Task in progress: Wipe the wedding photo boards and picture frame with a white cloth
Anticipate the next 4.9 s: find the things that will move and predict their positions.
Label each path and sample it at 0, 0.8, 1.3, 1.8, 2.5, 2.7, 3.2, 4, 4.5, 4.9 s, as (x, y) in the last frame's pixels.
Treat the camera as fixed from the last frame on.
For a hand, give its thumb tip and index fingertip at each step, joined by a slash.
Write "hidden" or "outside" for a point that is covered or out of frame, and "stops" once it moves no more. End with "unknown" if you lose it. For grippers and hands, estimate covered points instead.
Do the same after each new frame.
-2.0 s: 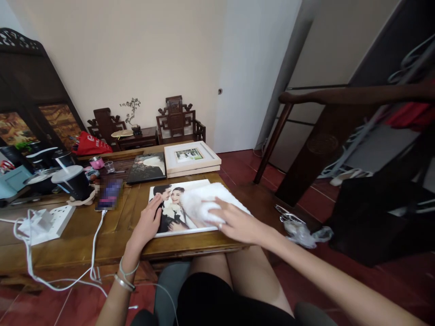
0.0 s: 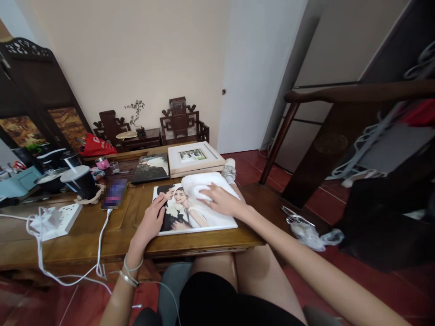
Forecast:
white fluffy cloth: (207, 188) (201, 188) (205, 222) (203, 206) (201, 189) (191, 203) (210, 196) (196, 188) (195, 180) (217, 208)
right hand: (204, 199)/(196, 198) (194, 204)/(188, 201) (212, 250)/(193, 248) unknown

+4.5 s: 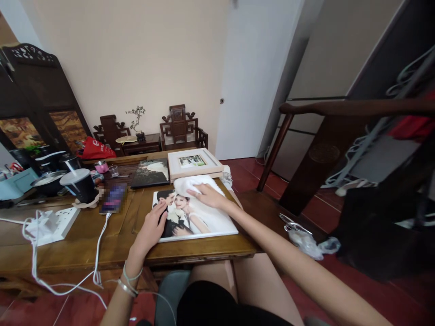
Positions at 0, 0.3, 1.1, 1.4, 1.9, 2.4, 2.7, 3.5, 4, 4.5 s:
white fluffy cloth: (196, 187) (218, 214) (207, 192) (221, 224) (203, 187) (218, 224) (199, 190) (193, 198) (204, 225) (184, 188)
right hand: (187, 192)/(186, 196) (214, 234)/(211, 236) (200, 201)/(198, 201) (220, 245)/(218, 250) (195, 191)/(197, 196) (216, 245)/(215, 247) (192, 199)/(190, 199) (188, 213)/(180, 209) (204, 253)/(193, 248) (179, 203)/(173, 199)

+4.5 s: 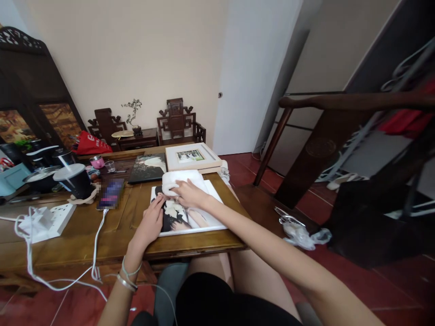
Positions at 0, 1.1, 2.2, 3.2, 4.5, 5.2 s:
white fluffy cloth: (183, 182) (181, 215) (203, 180) (206, 193) (215, 214) (221, 214)
left hand: (162, 209)/(167, 197) (152, 199)/(155, 189) (172, 213)/(169, 199) (168, 210)/(169, 201) stops
right hand: (177, 198)/(171, 194) (180, 245)/(168, 243) (196, 187)/(194, 188) (204, 209)/(197, 208) (223, 238)/(213, 242) (228, 240)/(218, 243)

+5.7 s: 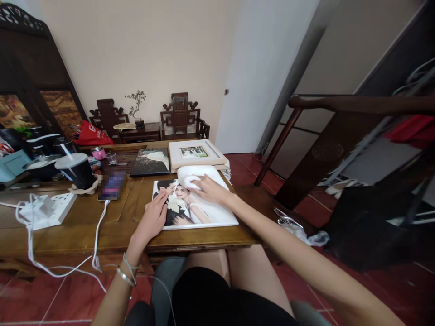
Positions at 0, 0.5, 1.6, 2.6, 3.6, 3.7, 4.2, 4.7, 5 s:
white fluffy cloth: (200, 178) (210, 209) (196, 194) (200, 196) (175, 180) (174, 180) (215, 188) (210, 188) (206, 181)
right hand: (193, 190)/(187, 188) (212, 235)/(200, 232) (191, 212)/(182, 207) (189, 214)/(179, 208) (166, 188)/(165, 191) (165, 189)/(164, 191) (210, 202)/(205, 201) (205, 205)/(199, 203) (199, 198)/(194, 194)

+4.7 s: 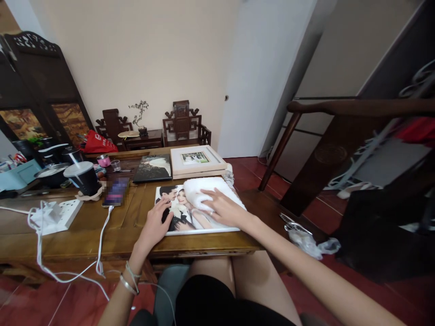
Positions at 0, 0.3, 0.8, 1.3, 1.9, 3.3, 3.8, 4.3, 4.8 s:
white fluffy cloth: (211, 194) (207, 187) (218, 209) (209, 190) (213, 200) (204, 200) (192, 193) (196, 218) (201, 198)
left hand: (172, 212)/(174, 205) (172, 212)/(175, 205) (172, 212)/(174, 206) (172, 212)/(174, 205) (172, 212)/(174, 206) (167, 209)/(171, 198) stops
right hand: (206, 211)/(200, 208) (200, 203)/(195, 200) (222, 234)/(213, 234) (204, 205)/(199, 202) (213, 220)/(204, 219) (198, 219)/(191, 216) (187, 211)/(179, 208) (196, 242)/(188, 242) (196, 213)/(189, 211)

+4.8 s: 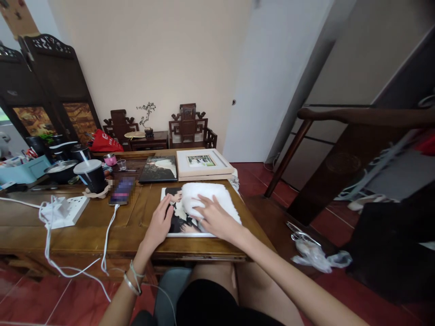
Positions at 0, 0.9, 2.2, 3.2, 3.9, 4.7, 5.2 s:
white fluffy cloth: (207, 201) (211, 197) (196, 197) (256, 175) (223, 206) (223, 210) (214, 195)
white wedding photo board with gold stand: (199, 211) (199, 211) (186, 202) (192, 209) (194, 213) stops
left hand: (172, 208)/(174, 197) (173, 210)/(178, 202) (144, 203)/(145, 186) (162, 200)/(164, 205) (170, 217)/(160, 206) (168, 214)/(168, 203) (168, 214)/(168, 204)
right hand: (202, 216)/(194, 213) (204, 204)/(200, 208) (197, 224)/(190, 226) (260, 194)/(261, 199) (234, 228)/(213, 225) (236, 233)/(212, 230) (221, 211)/(202, 208)

